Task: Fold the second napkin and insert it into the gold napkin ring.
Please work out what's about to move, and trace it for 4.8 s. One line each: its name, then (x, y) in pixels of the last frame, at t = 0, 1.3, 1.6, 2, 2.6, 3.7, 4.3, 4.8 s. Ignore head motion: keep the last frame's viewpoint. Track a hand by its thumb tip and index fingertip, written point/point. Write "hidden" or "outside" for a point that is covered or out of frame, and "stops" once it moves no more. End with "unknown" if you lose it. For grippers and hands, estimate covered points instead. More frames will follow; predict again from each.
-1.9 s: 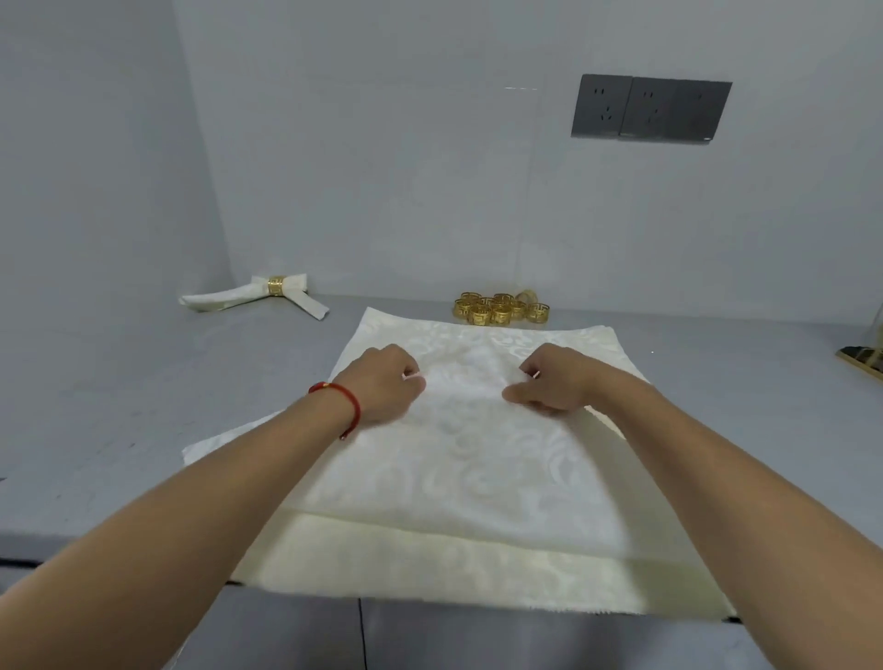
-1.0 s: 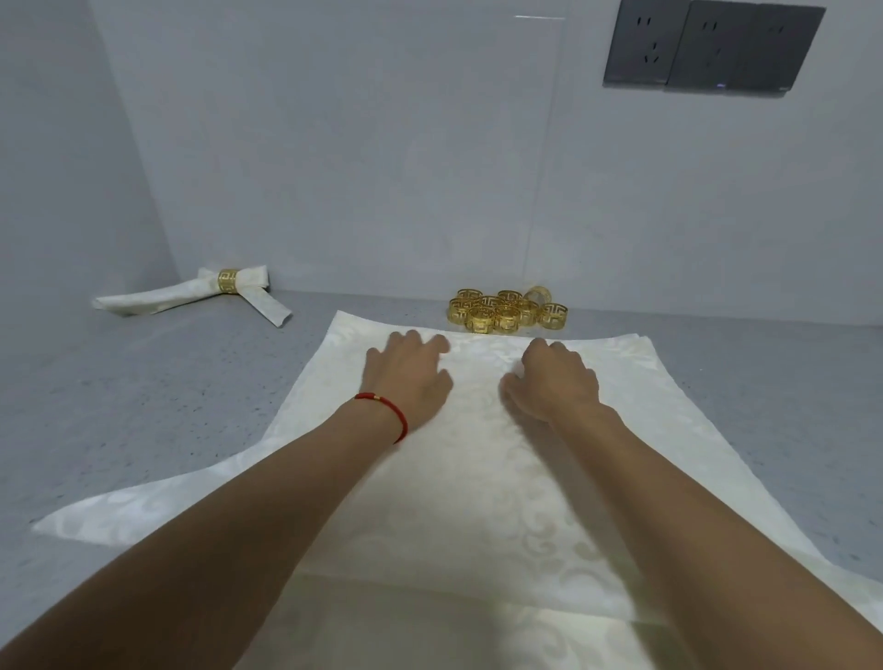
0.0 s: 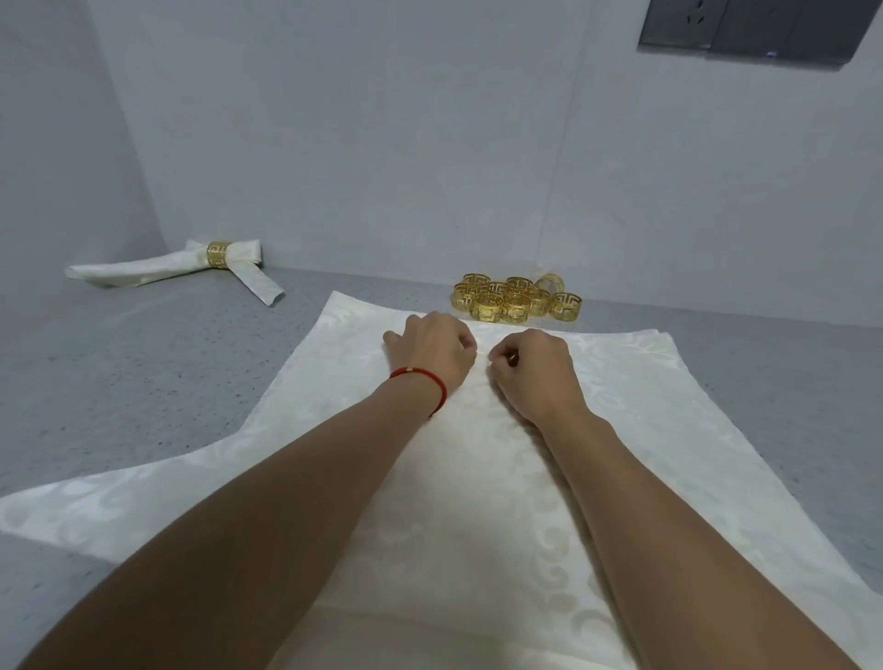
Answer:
left hand: (463, 343)/(468, 358) (448, 354)/(467, 361) (457, 355)/(470, 355) (441, 363)/(454, 368) (430, 361)/(444, 362) (381, 385)/(417, 389) (424, 394)/(426, 395) (417, 404)/(434, 396)
right hand: (507, 359)/(493, 364) (515, 373)/(495, 373) (502, 375)/(495, 369) (523, 375)/(503, 373) (511, 375)/(501, 361) (539, 404)/(528, 399) (537, 412)/(532, 405) (528, 418)/(519, 413)

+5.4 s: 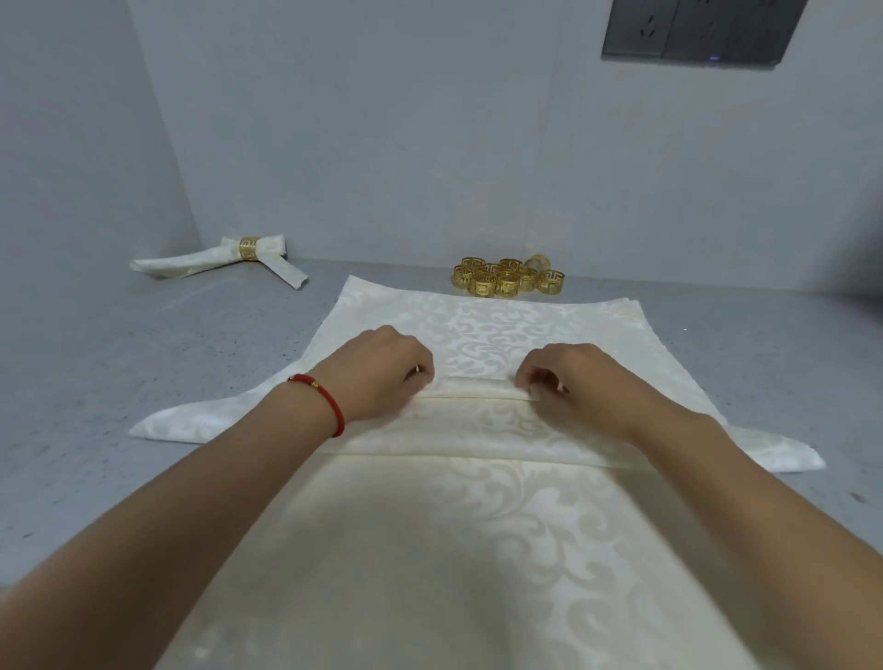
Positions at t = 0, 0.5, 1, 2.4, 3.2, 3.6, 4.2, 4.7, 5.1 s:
white damask napkin: (473, 421) (478, 427) (476, 435) (446, 443) (464, 458) (487, 459) (534, 470) (508, 470) (486, 470)
left hand: (418, 370)/(428, 376) (389, 399)/(411, 405) (395, 410)/(409, 412) (405, 435)/(385, 443) (412, 452)/(428, 448) (455, 446)/(453, 445) (470, 441)/(443, 453) (465, 443)/(435, 449) (478, 445)/(438, 461)
right hand: (537, 382)/(519, 384) (541, 411)/(533, 410) (560, 429)/(543, 425) (425, 434)/(441, 381) (429, 434)/(450, 384) (474, 423)/(461, 411) (555, 452)/(577, 449) (576, 416)/(542, 444) (512, 452)/(528, 449)

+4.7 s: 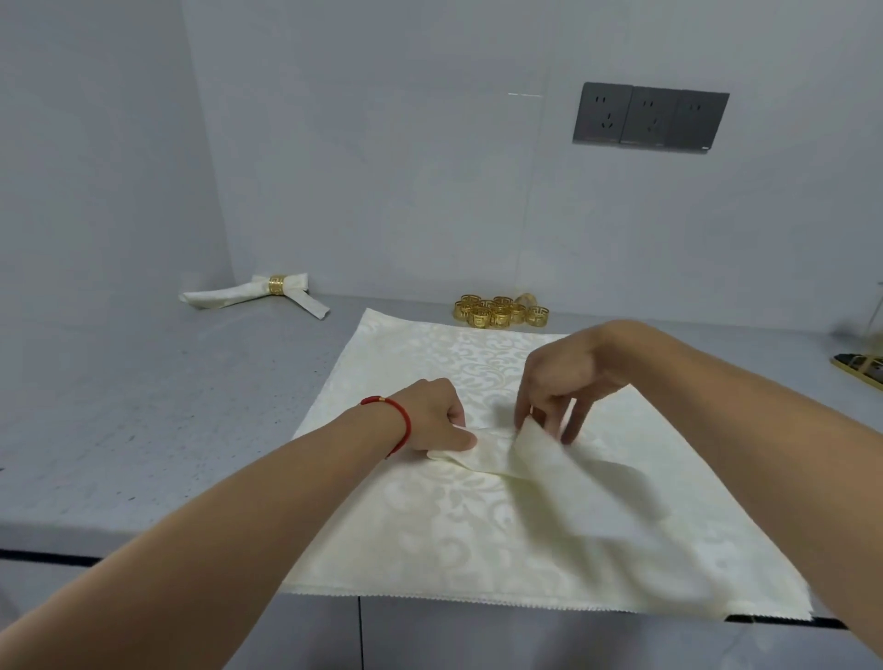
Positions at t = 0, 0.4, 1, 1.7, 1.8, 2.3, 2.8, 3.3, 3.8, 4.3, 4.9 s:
white damask napkin: (504, 455) (487, 454) (478, 446) (491, 439) (492, 439) (493, 438) (501, 425) (414, 352) (409, 336) (426, 335) (430, 349)
gold napkin ring: (479, 318) (479, 318) (479, 318) (479, 318) (479, 318) (479, 318) (479, 318) (479, 318) (490, 311) (497, 333) (470, 356)
left hand: (469, 435)/(445, 441) (480, 433)/(449, 446) (474, 438)/(452, 437) (490, 434)/(473, 433) (488, 433)/(475, 433) (492, 448)/(483, 432) (474, 428)/(473, 418) (390, 358)/(392, 358) (380, 344)/(377, 351) (385, 358)/(382, 361) (391, 363)/(392, 363)
right hand: (554, 409)/(529, 434) (506, 441)/(519, 439) (499, 458)/(490, 435) (499, 438)/(478, 424) (502, 435)/(479, 423) (500, 434)/(496, 433) (503, 390)/(502, 400) (495, 325)/(491, 321) (495, 303)/(493, 311) (500, 343)/(508, 327) (477, 374)/(473, 341)

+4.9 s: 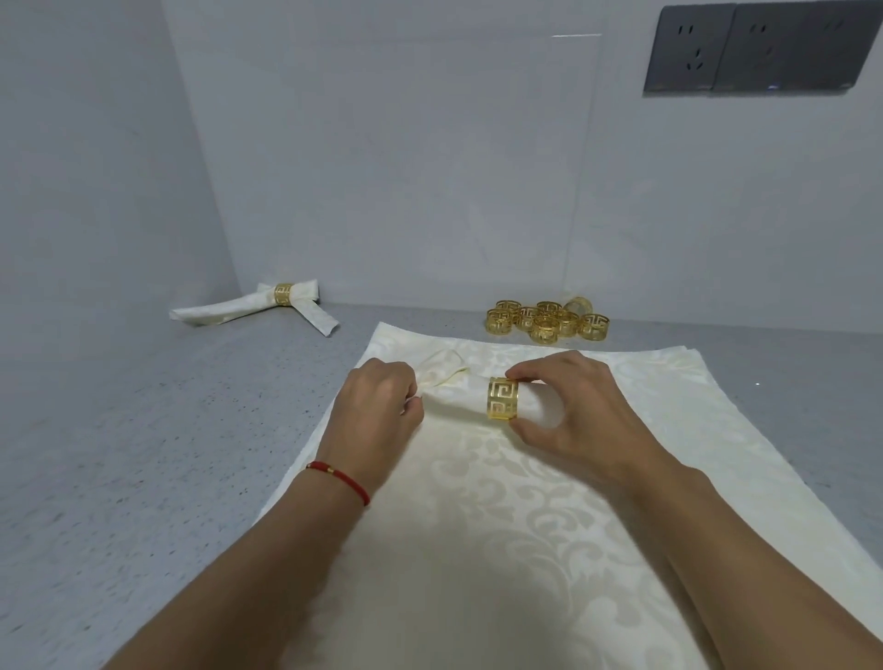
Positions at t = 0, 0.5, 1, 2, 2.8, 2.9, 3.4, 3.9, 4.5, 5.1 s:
white damask napkin: (448, 387) (472, 402) (477, 414) (484, 422) (481, 411) (483, 409) (487, 399) (478, 418) (476, 435) (467, 439)
gold napkin ring: (502, 398) (504, 401) (506, 411) (494, 418) (474, 407) (476, 406) (462, 399) (486, 410) (483, 429) (486, 432)
left hand: (397, 405)/(396, 409) (423, 417)/(426, 427) (428, 423)/(435, 428) (440, 433)/(437, 436) (447, 419)/(437, 427) (449, 418)/(440, 424) (481, 405)/(475, 387) (454, 405)/(449, 375) (425, 441)/(438, 388) (440, 428)/(444, 399)
right hand: (513, 425)/(506, 377) (509, 421)/(512, 385) (513, 435)/(512, 393) (508, 442)/(502, 398) (487, 401)/(488, 382) (496, 394)/(491, 395) (514, 380)/(522, 376) (527, 384)/(519, 379) (501, 412)/(521, 417) (485, 442)/(484, 416)

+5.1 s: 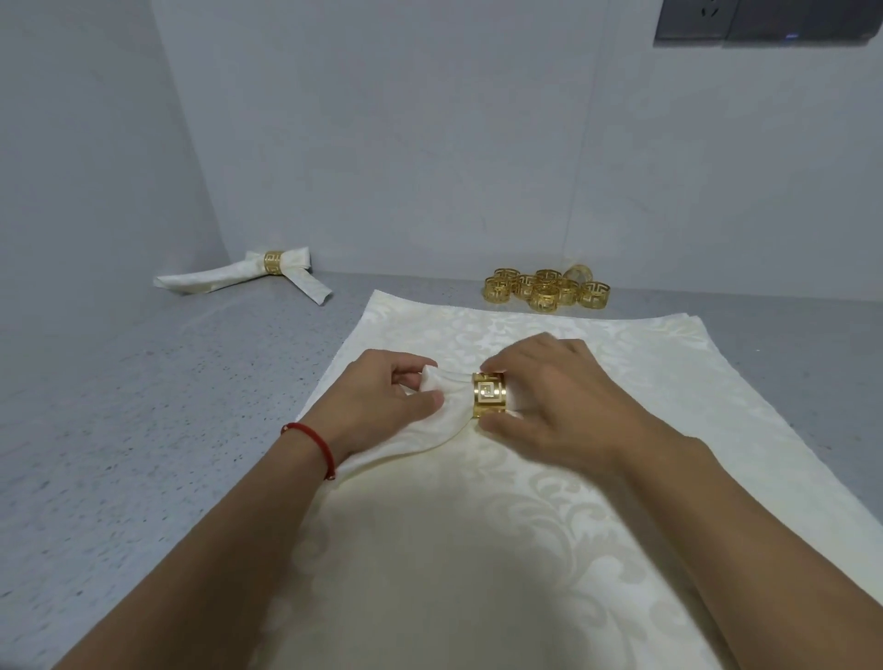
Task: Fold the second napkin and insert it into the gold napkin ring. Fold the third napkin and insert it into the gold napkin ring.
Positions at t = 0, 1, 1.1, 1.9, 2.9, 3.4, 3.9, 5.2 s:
white damask napkin: (469, 402) (363, 357) (320, 343) (258, 277) stops
gold napkin ring: (488, 395) (361, 351) (315, 338) (262, 272) stops
white damask napkin: (533, 448) (533, 448) (533, 448) (533, 448) (533, 448) (531, 457) (560, 456) (577, 526)
left hand: (440, 394)/(444, 365) (316, 323)/(305, 357) (278, 321)/(274, 341) (208, 332)/(195, 296) (369, 392)/(342, 421) (364, 407)/(372, 418) (399, 368)/(411, 361) outside
right hand: (487, 406)/(485, 380) (395, 328)/(445, 344) (350, 318)/(385, 337) (295, 264)/(302, 270) (688, 391)/(707, 396) (713, 398)/(707, 412) (794, 484)/(829, 491) outside

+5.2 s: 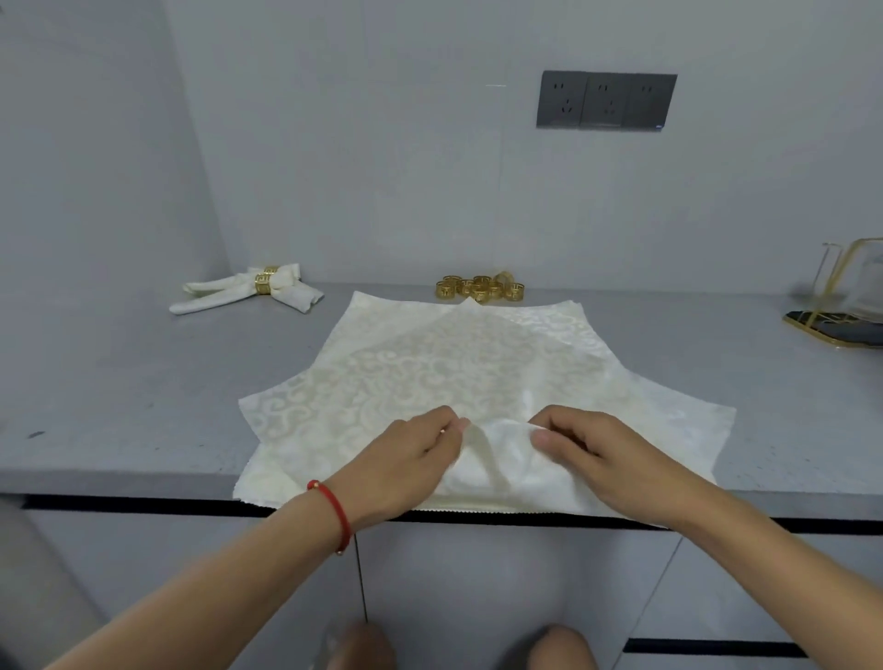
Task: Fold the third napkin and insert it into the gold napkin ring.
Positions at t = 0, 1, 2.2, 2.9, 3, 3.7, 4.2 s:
white damask napkin: (486, 401) (462, 411) (468, 436) (467, 440) (467, 444) stops
left hand: (474, 420)/(453, 456) (427, 321)/(416, 319) (459, 327)/(461, 320) (454, 308)/(454, 313) (456, 309)/(454, 313) (439, 314)/(456, 315) (450, 312)/(452, 320)
right hand: (534, 432)/(547, 462) (499, 322)/(507, 327) (472, 310)/(471, 310) (477, 308)/(471, 310) (470, 312)/(470, 305) (484, 318)/(473, 321) (475, 320)/(476, 324)

